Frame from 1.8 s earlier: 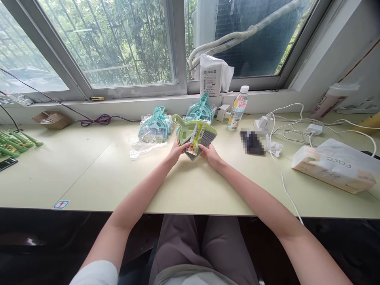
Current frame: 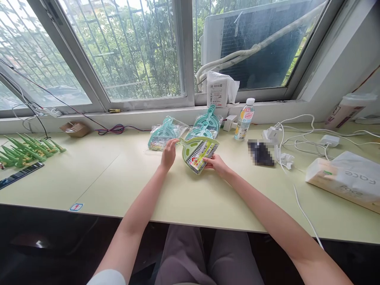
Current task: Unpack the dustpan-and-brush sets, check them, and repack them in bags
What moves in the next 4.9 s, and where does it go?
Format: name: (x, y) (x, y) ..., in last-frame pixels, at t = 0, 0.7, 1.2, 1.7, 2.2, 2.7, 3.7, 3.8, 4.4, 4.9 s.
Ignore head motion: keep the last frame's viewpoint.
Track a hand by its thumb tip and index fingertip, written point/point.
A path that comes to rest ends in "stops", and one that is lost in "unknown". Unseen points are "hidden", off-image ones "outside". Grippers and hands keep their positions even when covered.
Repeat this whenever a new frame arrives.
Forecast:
green dustpan-and-brush set: (198, 152) (198, 147) (205, 141) (205, 140) (209, 139) (210, 139) (206, 142) (207, 144) (206, 145) (197, 146)
clear plastic bag: (178, 138) (186, 131) (194, 130) (196, 132) (203, 132) (207, 135) (205, 140) (206, 144) (206, 146) (197, 146)
left hand: (173, 147)/(180, 141) (182, 140)/(182, 137) (200, 151)/(199, 142) (198, 149)/(190, 138) (206, 154)/(196, 144) (209, 156)/(199, 146) (203, 153)/(202, 149) (205, 155)/(204, 150) (203, 158)/(202, 152) (188, 153)/(189, 149)
right hand: (202, 159)/(201, 156) (201, 155)/(200, 154) (207, 150)/(208, 148) (208, 150)/(209, 148) (211, 148)/(212, 148) (211, 148)/(213, 148) (210, 150)/(210, 150) (211, 151)/(212, 150) (211, 152)/(210, 151) (221, 149)/(215, 143)

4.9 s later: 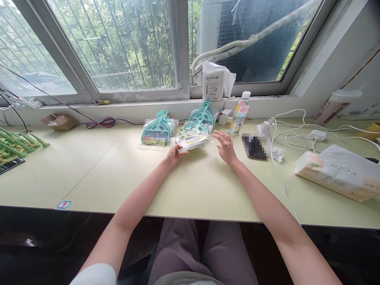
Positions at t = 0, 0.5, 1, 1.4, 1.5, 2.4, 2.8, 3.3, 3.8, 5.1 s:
green dustpan-and-brush set: (192, 140) (195, 142) (198, 143) (198, 142) (198, 142) (204, 137) (200, 136) (192, 139) (188, 144) (153, 131)
clear plastic bag: (192, 140) (195, 142) (198, 144) (198, 144) (198, 143) (204, 138) (200, 138) (192, 140) (188, 144) (153, 132)
left hand: (183, 148)/(184, 144) (188, 149)/(193, 144) (193, 156)/(196, 150) (192, 155)/(194, 149) (192, 155)/(193, 149) (195, 150)/(195, 149) (185, 141)/(187, 146) (173, 142)/(172, 135) (142, 149)/(146, 147) (156, 144)/(157, 141)
right hand: (217, 144)/(211, 137) (213, 140)/(212, 141) (212, 145)/(212, 145) (211, 144)/(212, 145) (211, 144)/(212, 144) (217, 144)/(220, 141) (213, 144)/(216, 141) (199, 151)/(206, 145) (197, 155)/(202, 144) (164, 137)/(167, 130)

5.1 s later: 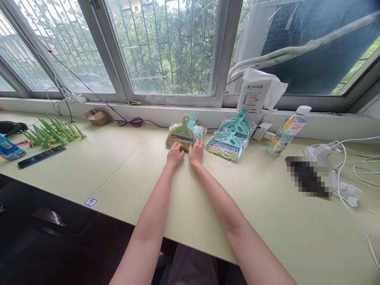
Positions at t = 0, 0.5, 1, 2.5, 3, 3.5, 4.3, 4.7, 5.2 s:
green dustpan-and-brush set: (181, 137) (182, 136) (182, 137) (182, 131) (182, 131) (190, 127) (194, 124) (197, 126) (197, 126)
clear plastic bag: (181, 138) (181, 136) (182, 137) (182, 132) (182, 132) (190, 128) (194, 125) (197, 126) (197, 126)
stack of bagged teal dustpan sets: (195, 131) (195, 131) (195, 131) (197, 127) (194, 127) (201, 124) (205, 120) stops
teal dustpan: (226, 145) (227, 145) (227, 159) (227, 162) (227, 162) (227, 162) (229, 159) (232, 160) (223, 151)
teal hand brush: (226, 146) (227, 145) (226, 159) (224, 165) (224, 165) (224, 165) (227, 162) (228, 161) (220, 152)
colorful label card: (223, 153) (223, 153) (225, 167) (219, 170) (219, 170) (219, 170) (229, 169) (230, 170) (229, 160)
clear plastic bag: (226, 146) (227, 145) (227, 159) (227, 162) (227, 162) (227, 162) (229, 159) (232, 160) (224, 152)
left hand: (182, 151)/(184, 148) (181, 153)/(185, 145) (180, 150)/(183, 149) (184, 141)/(180, 137) (184, 140)/(177, 129) (193, 134)/(185, 125) (193, 136)/(190, 126) (218, 156)/(217, 153) (212, 152)/(210, 148)
right hand: (192, 144)/(196, 138) (239, 149)/(242, 151) (244, 164)/(242, 167) (203, 126)/(202, 130) (199, 131)/(201, 131) (206, 123)/(204, 118) (242, 146)/(242, 144) (245, 159)/(250, 150) (229, 163)/(227, 173)

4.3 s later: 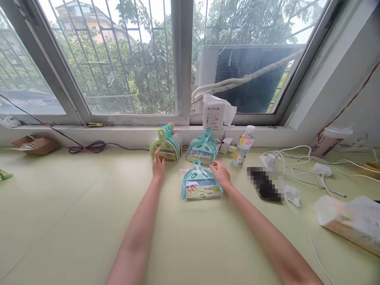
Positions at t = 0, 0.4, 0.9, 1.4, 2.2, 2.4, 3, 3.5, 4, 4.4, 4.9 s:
teal dustpan: (201, 181) (202, 184) (193, 177) (198, 179) (195, 187) (201, 176) (204, 197) (208, 210) (187, 205) (186, 205) (210, 204)
teal hand brush: (201, 182) (201, 183) (191, 175) (198, 177) (196, 185) (201, 174) (203, 193) (207, 203) (235, 202) stops
colorful label card: (202, 192) (203, 195) (200, 187) (211, 190) (215, 195) (220, 191) (258, 196) (251, 196) stops
clear plastic bag: (201, 181) (202, 184) (193, 179) (194, 180) (161, 184) (149, 187) stops
left hand: (164, 159)/(160, 149) (189, 180)/(189, 176) (182, 177)/(181, 173) (177, 172)/(179, 175) (148, 171)/(147, 172) (144, 170)/(130, 163) (192, 179)/(196, 180) (204, 185)/(204, 192) (182, 185)/(179, 190) (182, 185)/(177, 188) (193, 192)/(190, 197)
right hand: (212, 164)/(212, 162) (215, 179)/(218, 168) (200, 188)/(200, 198) (208, 182)/(212, 177) (208, 184)/(208, 175) (212, 178)/(214, 172) (236, 167)/(224, 179) (211, 181)/(211, 193) (227, 178)/(230, 190) (227, 187)/(230, 190) (222, 190)/(224, 189)

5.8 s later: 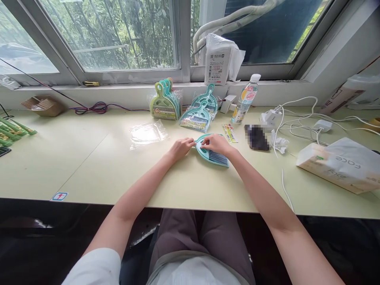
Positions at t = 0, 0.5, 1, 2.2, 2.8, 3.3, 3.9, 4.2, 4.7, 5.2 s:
teal dustpan: (210, 152) (203, 147) (182, 127) (190, 134) (191, 128) (200, 125) (187, 141) (192, 136) (193, 131) (194, 128)
teal hand brush: (214, 154) (205, 148) (183, 130) (190, 136) (192, 129) (201, 126) (188, 140) (192, 135) (194, 131) (195, 128)
colorful label card: (230, 133) (230, 133) (216, 135) (202, 144) (194, 137) (204, 131) (193, 141) (196, 136) (200, 134) (201, 132)
clear plastic bag: (148, 134) (148, 134) (148, 134) (148, 134) (148, 134) (148, 134) (166, 126) (174, 119) (170, 115) (169, 112)
left hand: (191, 146)/(195, 147) (200, 143)/(201, 134) (175, 130)/(176, 127) (185, 133)/(186, 132) (189, 138)/(187, 129) (170, 126)/(157, 119) (158, 128)/(160, 127) (180, 129)/(180, 124) (164, 127)/(140, 120) (162, 126)/(135, 111)
right hand: (201, 147)/(204, 147) (212, 129)/(208, 130) (221, 139)/(217, 131) (206, 138)/(199, 139) (210, 129)/(215, 122) (207, 133)/(209, 130) (196, 142)/(196, 139) (198, 138)/(199, 135) (199, 135)/(201, 133) (201, 134)/(203, 132)

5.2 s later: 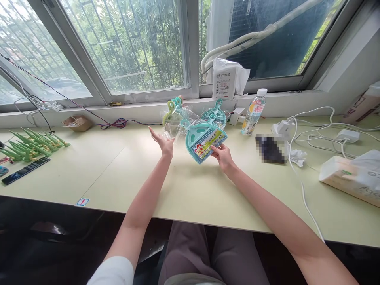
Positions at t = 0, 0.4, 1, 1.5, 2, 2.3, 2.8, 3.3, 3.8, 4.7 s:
teal dustpan: (204, 140) (203, 141) (206, 141) (202, 142) (205, 138) (206, 136) (207, 134) (208, 132) (204, 138) (194, 151)
teal hand brush: (204, 140) (203, 141) (206, 140) (202, 141) (206, 138) (206, 136) (207, 135) (209, 134) (205, 139) (200, 149)
colorful label card: (210, 144) (209, 144) (212, 144) (208, 144) (210, 142) (211, 142) (212, 143) (213, 141) (211, 143) (202, 153)
clear plastic bag: (180, 126) (181, 120) (181, 125) (186, 126) (192, 127) (193, 125) (196, 127) (197, 127) (193, 133) (185, 144)
left hand: (174, 138)/(150, 126) (174, 135)/(165, 122) (178, 138)/(180, 133) (184, 141)/(188, 133) (197, 142)/(201, 142) (198, 140)/(201, 139) (200, 144)/(185, 134) (198, 144)/(196, 132) (197, 148)/(202, 139) (197, 145)/(202, 138)
right hand: (210, 145)/(212, 143) (210, 146)/(212, 144) (212, 145)/(214, 143) (210, 145)/(211, 143) (212, 143)/(214, 142) (212, 143)/(214, 142) (213, 144)/(216, 142) (213, 143)/(216, 141) (208, 147)/(211, 144) (199, 154)/(202, 147)

